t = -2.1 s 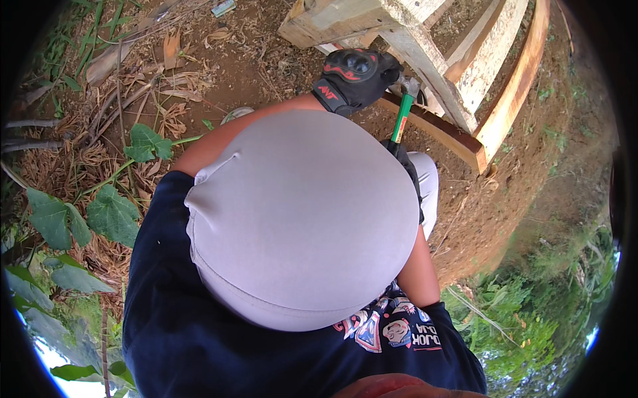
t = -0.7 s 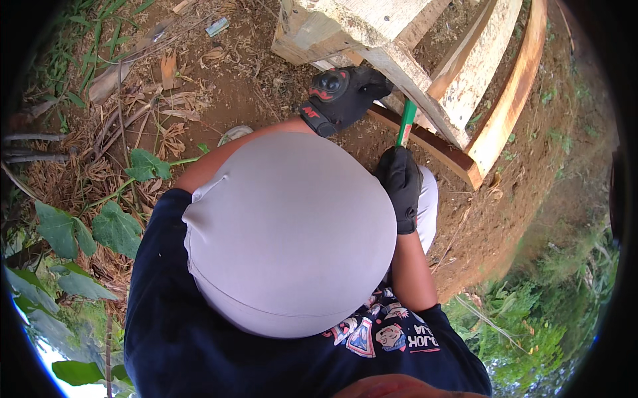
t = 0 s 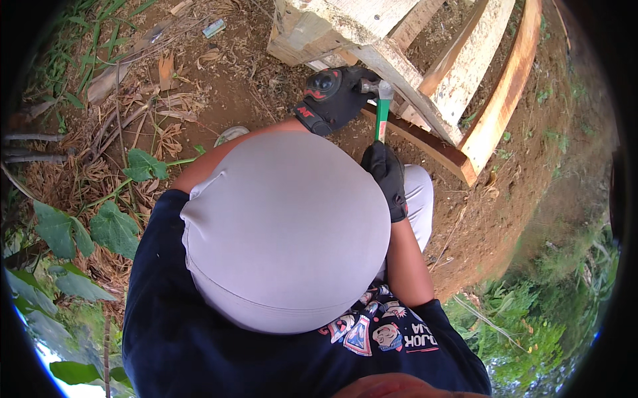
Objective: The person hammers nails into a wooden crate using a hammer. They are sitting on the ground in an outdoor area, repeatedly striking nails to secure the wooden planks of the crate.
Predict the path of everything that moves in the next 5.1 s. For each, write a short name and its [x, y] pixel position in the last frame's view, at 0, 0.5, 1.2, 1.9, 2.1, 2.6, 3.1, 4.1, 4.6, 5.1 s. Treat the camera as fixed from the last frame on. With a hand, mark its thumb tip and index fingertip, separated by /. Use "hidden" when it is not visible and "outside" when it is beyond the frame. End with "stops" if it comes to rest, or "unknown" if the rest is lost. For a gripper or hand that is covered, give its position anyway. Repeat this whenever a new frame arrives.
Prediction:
green-handled claw hammer: [383, 112] [386, 113] [394, 114] [382, 110] [377, 105] [372, 118] [358, 117] [388, 122] [378, 109] [372, 110]
left hand: [378, 97]/[376, 88] [346, 99]/[354, 71] [350, 91]/[354, 72] [345, 94]/[340, 67] [340, 86]/[335, 63] [336, 91]/[335, 74] [345, 90]/[351, 69] [343, 90]/[333, 67] [340, 89]/[335, 67] [337, 98]/[335, 61]
right hand: [388, 152]/[373, 165] [381, 149]/[367, 163] [387, 149]/[373, 163] [377, 145]/[369, 157] [380, 148]/[371, 159] [373, 148]/[367, 153] [361, 144]/[355, 151] [373, 149]/[365, 154] [374, 146]/[371, 147] [375, 141]/[371, 149]

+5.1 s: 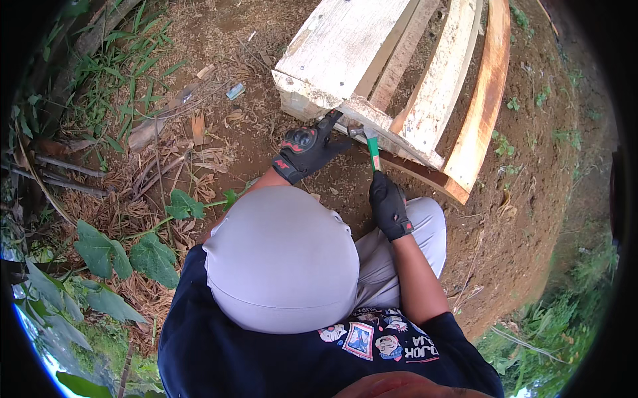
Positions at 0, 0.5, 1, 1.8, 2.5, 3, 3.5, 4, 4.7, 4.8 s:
green-handled claw hammer: [374, 150] [367, 184] [335, 154] [315, 176] [369, 195] [393, 170] [386, 171] [387, 173] [394, 149] [392, 147]
left hand: [343, 144]/[337, 112] [283, 135]/[341, 160] [305, 156]/[342, 177] [324, 183]/[330, 164] [362, 127]/[371, 113] [354, 119]/[354, 106] [349, 112]/[348, 94] [351, 113]/[355, 97] [368, 126]/[372, 117] [369, 127]/[374, 118]
right hand: [378, 177]/[377, 186] [348, 219]/[355, 211] [326, 186]/[330, 181] [331, 192]/[334, 174] [378, 239]/[377, 226] [389, 203]/[379, 202] [385, 205]/[378, 212] [386, 204]/[376, 209] [401, 177]/[381, 176] [400, 176]/[382, 174]

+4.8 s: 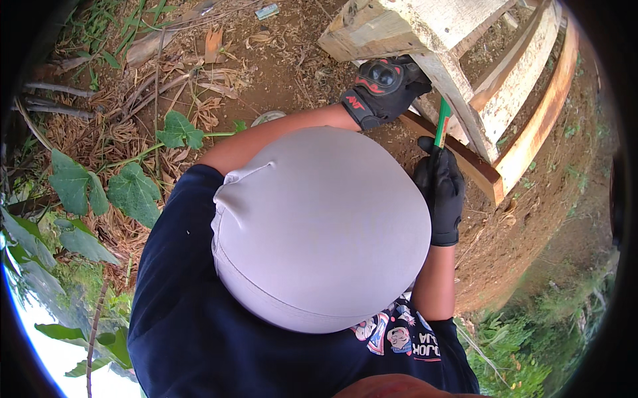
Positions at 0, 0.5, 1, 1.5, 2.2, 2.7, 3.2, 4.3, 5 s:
green-handled claw hammer: [443, 119] [449, 122] [436, 117] [451, 130] [430, 114] [444, 129] [440, 124] [444, 121] [432, 109]
left hand: [419, 90]/[426, 82] [426, 92]/[430, 81] [421, 90]/[428, 77] [423, 91]/[429, 79] [416, 91]/[424, 80] [411, 101]/[422, 73] [412, 103]/[425, 75] outside outside
right hand: [445, 153]/[422, 144] [453, 158]/[430, 147] [444, 158]/[423, 152] [446, 153]/[423, 153] [441, 153]/[419, 152] [429, 164]/[432, 151] [425, 160]/[440, 143] [433, 158]/[445, 143] [425, 151]/[442, 135]

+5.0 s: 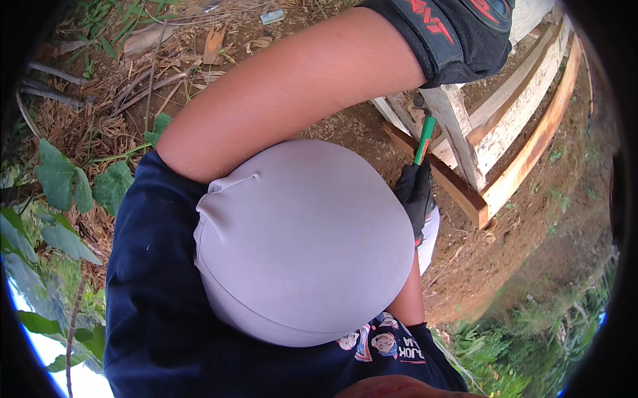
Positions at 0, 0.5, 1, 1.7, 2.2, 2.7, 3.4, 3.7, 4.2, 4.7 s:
green-handled claw hammer: [426, 134] [434, 141] [424, 134] [426, 131] [429, 139] [418, 131] [417, 131] [431, 143] [413, 125] [415, 133]
left hand: [501, 38]/outside [500, 40]/outside [509, 46]/outside [514, 49]/outside [508, 44]/outside [511, 45]/outside [512, 49]/outside [505, 49]/outside unknown
right hand: [414, 174]/[432, 159] [413, 178]/[431, 160] [414, 175]/[434, 158] [417, 174]/[435, 157] [411, 171]/[428, 152] [412, 171]/[431, 152] [405, 162]/[422, 145] [401, 166]/[416, 146] [408, 161]/[423, 143] [403, 166]/[417, 147]

